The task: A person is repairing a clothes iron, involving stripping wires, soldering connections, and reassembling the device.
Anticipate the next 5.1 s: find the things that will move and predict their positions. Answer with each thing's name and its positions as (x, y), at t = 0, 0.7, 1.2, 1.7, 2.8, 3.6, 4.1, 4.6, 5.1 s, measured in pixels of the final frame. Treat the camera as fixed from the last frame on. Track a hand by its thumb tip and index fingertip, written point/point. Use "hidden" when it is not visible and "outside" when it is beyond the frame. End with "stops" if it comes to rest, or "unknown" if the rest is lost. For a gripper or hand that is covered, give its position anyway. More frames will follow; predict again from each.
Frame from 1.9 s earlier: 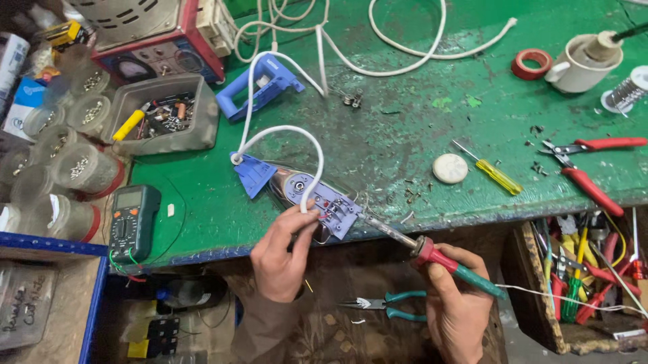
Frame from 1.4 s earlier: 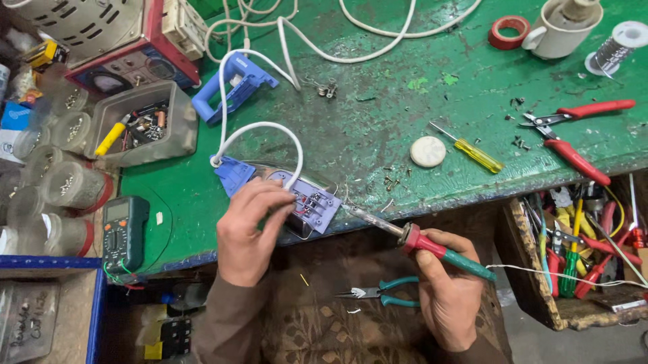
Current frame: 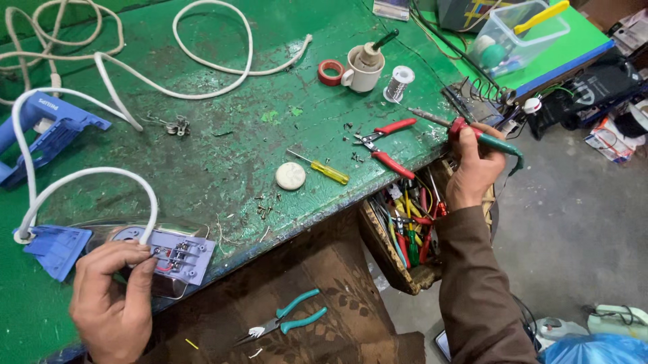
soldering iron with red and green handle: (462, 128) (457, 126) (438, 101) (408, 141) (268, 248) (258, 256) (254, 264) (258, 263) (265, 257)
white power cord: (113, 171) (103, 173) (85, 181) (99, 180) (103, 179) stops
left hand: (148, 256)/(142, 256) (144, 259)/(141, 259) (145, 264)/(143, 261) (162, 258)/(154, 259) (173, 251)/(158, 253) stops
right hand: (467, 130)/(475, 130) (461, 127)/(472, 127) (443, 175)/(463, 183) (419, 145)/(412, 140) (272, 256)/(287, 240) (264, 263)/(277, 249) (259, 273)/(274, 258) (262, 272)/(277, 257) (269, 264)/(284, 251)

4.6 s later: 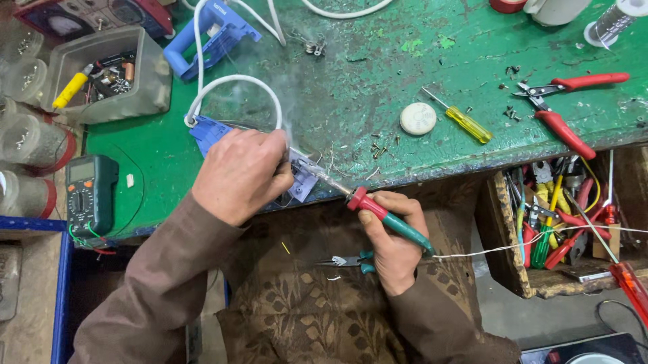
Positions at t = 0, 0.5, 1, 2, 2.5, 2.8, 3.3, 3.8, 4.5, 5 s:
soldering iron with red and green handle: (360, 200) (368, 197) (369, 197) (406, 206) (585, 252) outside outside outside hidden hidden
clothes iron base with lavender top: (300, 178) (300, 178) (300, 178) (300, 178) (300, 178) (300, 178) (300, 178) (300, 178) (253, 179) (231, 166)
white power cord: (252, 79) (252, 79) (252, 79) (253, 80) (248, 78) (247, 80) (257, 90) (255, 88) (215, 88) (214, 81)
left hand: (287, 162)/(275, 161) (287, 164)/(275, 161) (288, 164)/(276, 161) (284, 161)/(269, 161) (281, 165)/(272, 163) (293, 172)/(280, 163) (277, 177)/(264, 171) (282, 177)/(270, 170) (248, 175)/(246, 169) (262, 189)/(265, 165)
right hand: (362, 210)/(380, 201) (371, 205)/(389, 197) (374, 208)/(391, 199) (414, 220)/(432, 209) (581, 250)/(582, 243) unknown

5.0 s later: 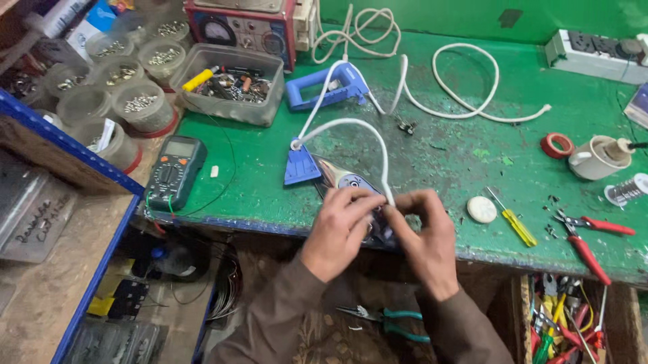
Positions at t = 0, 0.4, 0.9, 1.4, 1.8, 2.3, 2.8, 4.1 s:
clothes iron base with lavender top: (352, 190) (357, 202) (357, 201) (361, 201) (386, 213) (396, 231) (373, 197) (378, 207)
blue plastic rear cover: (300, 166) (300, 166) (306, 161) (302, 144) (473, 105) (508, 190) (504, 186) (504, 186)
white power cord: (360, 122) (357, 130) (359, 131) (365, 121) (482, 163) (447, 199) (442, 194) (462, 208)
left hand: (369, 217)/(385, 199) (306, 188)/(318, 173) (319, 155)/(299, 130) (308, 129)/(307, 109) (491, 92)/(512, 74) (481, 183)/(531, 164) (334, 148)/(351, 145) (360, 227)/(369, 179)
right hand: (387, 210)/(398, 205) (396, 221)/(408, 211) (396, 223)/(404, 210) (389, 224)/(399, 207) (402, 225)/(411, 208) (406, 222)/(407, 216) (405, 220)/(401, 209) (420, 213)/(426, 193)

